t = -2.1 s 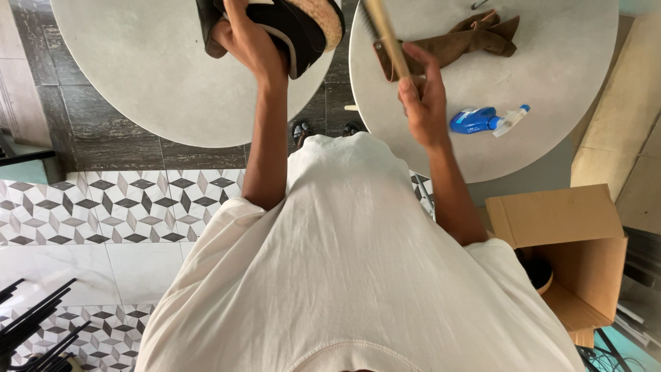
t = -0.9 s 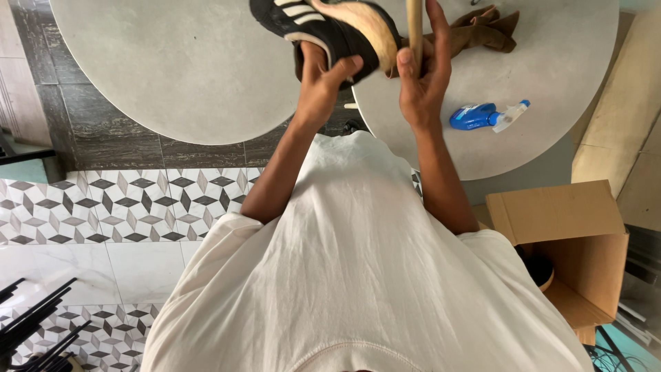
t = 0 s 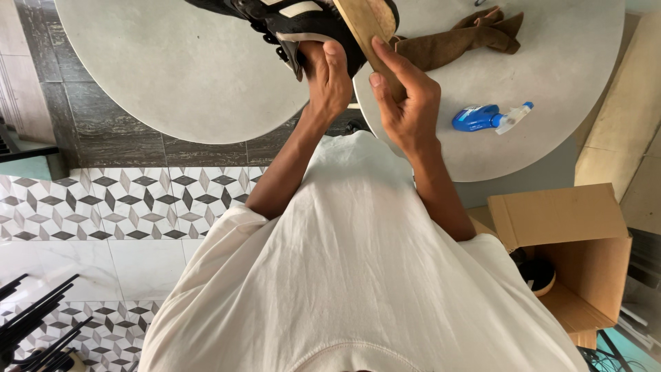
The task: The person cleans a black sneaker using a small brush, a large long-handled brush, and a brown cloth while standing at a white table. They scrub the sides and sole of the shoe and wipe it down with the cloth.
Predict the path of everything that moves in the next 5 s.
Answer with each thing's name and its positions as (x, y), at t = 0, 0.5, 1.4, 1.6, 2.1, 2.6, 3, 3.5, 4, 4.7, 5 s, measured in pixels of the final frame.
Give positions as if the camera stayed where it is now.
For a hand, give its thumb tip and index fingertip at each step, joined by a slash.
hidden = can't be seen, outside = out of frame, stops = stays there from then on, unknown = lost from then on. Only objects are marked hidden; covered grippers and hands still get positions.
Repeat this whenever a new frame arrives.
black sneaker with white stripes: (305, 21) (289, 17) (291, 12) (302, 15) (304, 23) (262, 16) (270, 16) (282, 19) (290, 23) (284, 16) (258, 17)
large long-handled wooden brush: (372, 41) (369, 42) (377, 48) (387, 47) (368, 29) (412, 31) (367, 23) (390, 28) (385, 51) (359, 49) (390, 53)
left hand: (331, 53)/(325, 28) (328, 36)/(315, 21) (311, 23)/(276, 9) (348, 45)/(308, 23) (348, 52)/(321, 38) (307, 31)/(248, 18) (315, 30)/(269, 20) (317, 29)/(289, 25) (292, 23)/(286, 37) (316, 40)/(317, 48) (283, 24)/(292, 33)
right hand: (376, 76)/(381, 44) (378, 80)/(384, 50) (414, 100)/(409, 73) (415, 93)/(411, 60) (380, 58)/(378, 24) (419, 56)/(420, 24) (385, 56)/(382, 26) (391, 59)/(393, 28) (398, 89)/(399, 65) (380, 87)/(381, 61) (401, 93)/(405, 68)

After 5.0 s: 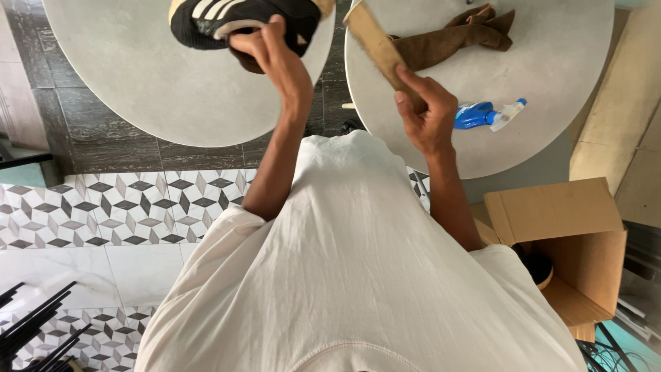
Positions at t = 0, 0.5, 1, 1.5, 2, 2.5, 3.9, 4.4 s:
black sneaker with white stripes: (250, 18) (269, 14) (276, 16) (288, 15) (341, 28) (325, 36) (310, 35) (298, 33)
large long-handled wooden brush: (382, 52) (360, 40) (367, 31) (415, 28) (404, 21) (378, 20) (384, 37) (358, 49)
left hand: (275, 24)/(284, 33) (316, 38)/(300, 26) (330, 39)/(304, 28) (292, 19)/(276, 14) (323, 27)/(345, 21) (336, 38)/(341, 35) (244, 6)/outside outside
right hand: (394, 91)/(397, 66) (385, 73)/(383, 49) (380, 56)/(378, 26) (405, 58)/(415, 22) (387, 40)/(388, 38) (379, 42)/outside (392, 76)/(394, 45) (377, 89)/(379, 64)

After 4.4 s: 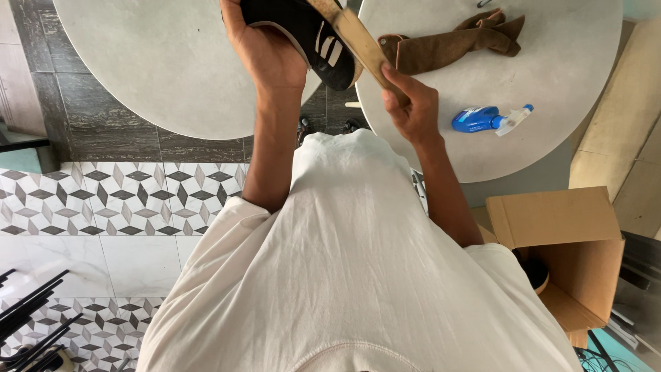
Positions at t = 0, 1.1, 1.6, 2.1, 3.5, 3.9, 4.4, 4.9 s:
black sneaker with white stripes: (307, 31) (313, 33) (336, 18) (333, 19) (326, 37) (321, 34) (378, 62) (373, 62)
large long-handled wooden brush: (367, 50) (393, 70) (365, 55) (382, 53) (418, 40) (413, 64) (427, 52) (410, 59)
left hand: outside outside (286, 35)/(351, 36) (305, 36)/(350, 38) (335, 42)/(349, 54) (373, 84)/(367, 80) (367, 132)/(361, 127) (369, 129)/(360, 123)
right hand: (384, 90)/(387, 65) (405, 110)/(409, 87) (393, 59)/(397, 41) (408, 56)/(429, 30) (433, 48)/(450, 37) (424, 68)/(448, 63) (439, 57)/(456, 50) (420, 66)/(425, 71)

